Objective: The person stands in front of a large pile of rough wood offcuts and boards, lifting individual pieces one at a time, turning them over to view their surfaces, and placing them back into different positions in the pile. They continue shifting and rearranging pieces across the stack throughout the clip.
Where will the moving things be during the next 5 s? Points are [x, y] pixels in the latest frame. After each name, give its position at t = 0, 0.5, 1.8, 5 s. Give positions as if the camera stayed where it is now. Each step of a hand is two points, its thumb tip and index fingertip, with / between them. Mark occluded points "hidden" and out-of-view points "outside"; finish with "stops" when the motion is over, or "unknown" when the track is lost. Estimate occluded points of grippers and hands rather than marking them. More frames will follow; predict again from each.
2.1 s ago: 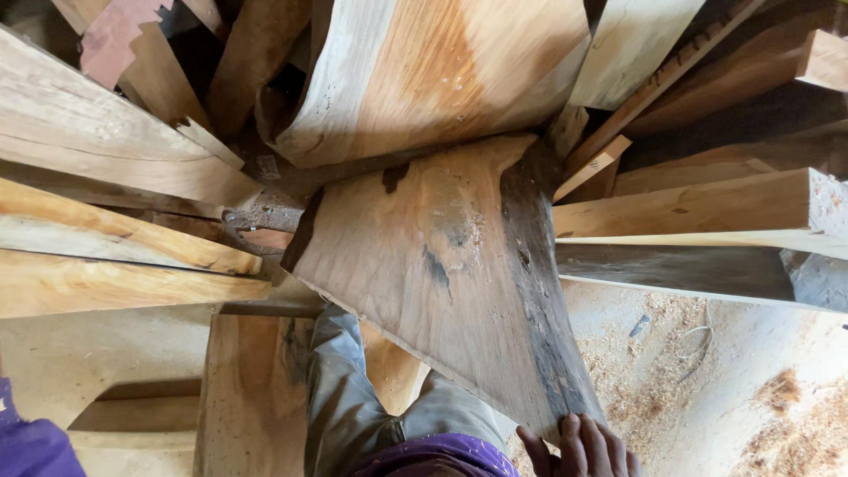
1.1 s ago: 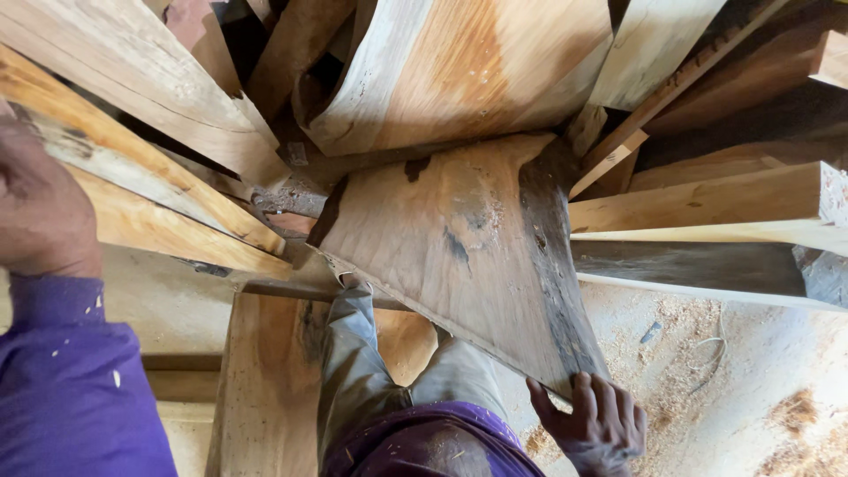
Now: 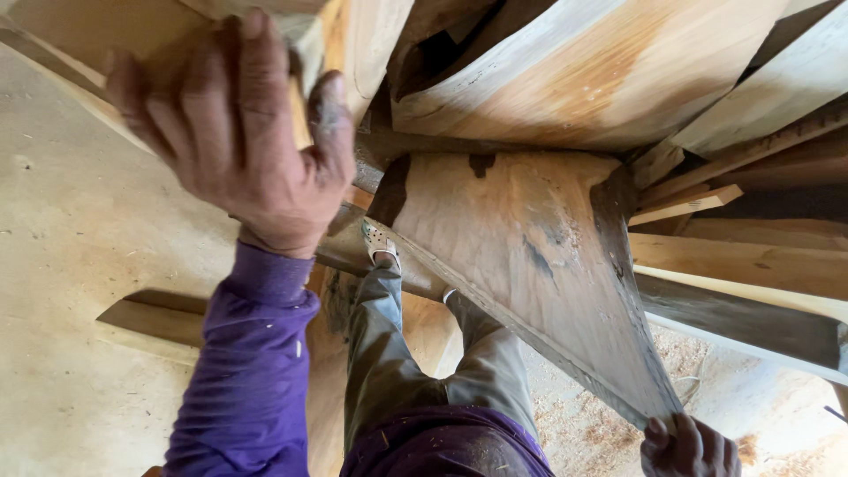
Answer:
wide wood slab with dark bark edge: [523, 252] [519, 255] [524, 249] [560, 228]
left hand: [334, 80]/[259, 15] [341, 84]/[276, 17] [326, 96]/[270, 28] unknown
right hand: [659, 415]/[679, 419] [662, 414]/[683, 417] [657, 418]/[681, 424] [754, 232]/[775, 243]

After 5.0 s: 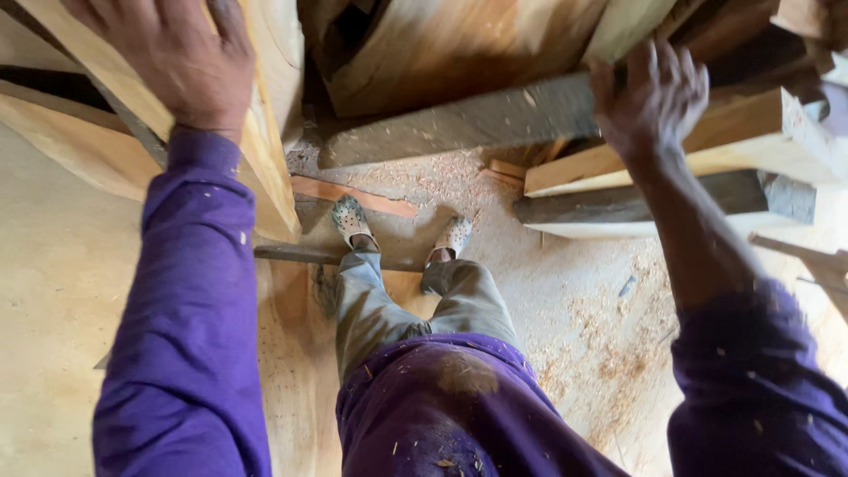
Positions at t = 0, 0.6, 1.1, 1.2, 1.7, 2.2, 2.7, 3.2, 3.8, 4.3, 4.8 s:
wide wood slab with dark bark edge: [470, 117] [468, 163] [491, 170] [495, 172] [529, 185] [548, 189] [524, 183] [509, 185] [515, 188] [530, 192] [532, 191]
right hand: [608, 64]/[629, 70] [600, 209]/[620, 227] [593, 215]/[612, 231] [592, 219]/[612, 234] [587, 242]/[609, 257] stops

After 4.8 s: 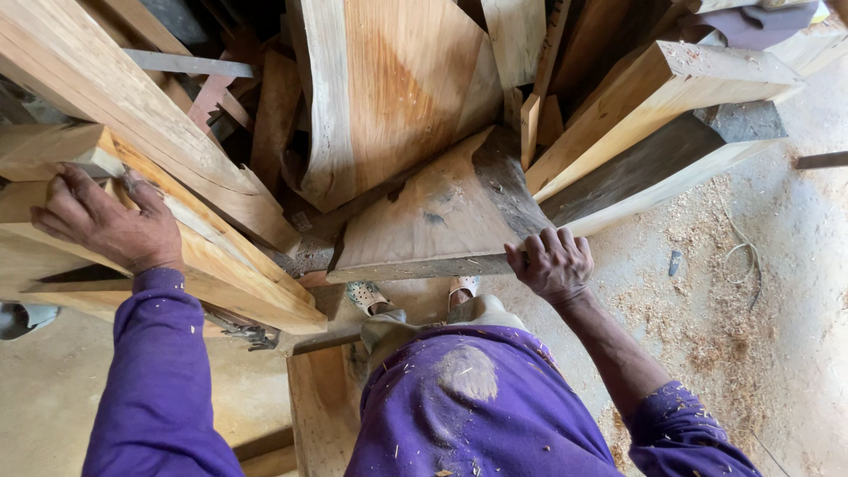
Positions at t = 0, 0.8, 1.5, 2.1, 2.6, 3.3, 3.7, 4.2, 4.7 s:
wide wood slab with dark bark edge: [440, 219] [439, 219] [440, 218] [430, 219] [425, 217] [385, 174] [380, 172] stops
left hand: [127, 190]/[68, 168] [124, 188]/[64, 166] [124, 190]/[64, 164] [128, 188]/[66, 166] [127, 177]/[70, 165] [158, 192]/[72, 166] [150, 186]/[74, 167] [135, 178]/[73, 162] [141, 182]/[77, 159]
right hand: [508, 243]/[534, 253] [510, 244]/[534, 253] [509, 244]/[534, 253] [511, 244]/[536, 253] [513, 244]/[536, 254] [405, 89]/[421, 65] unknown

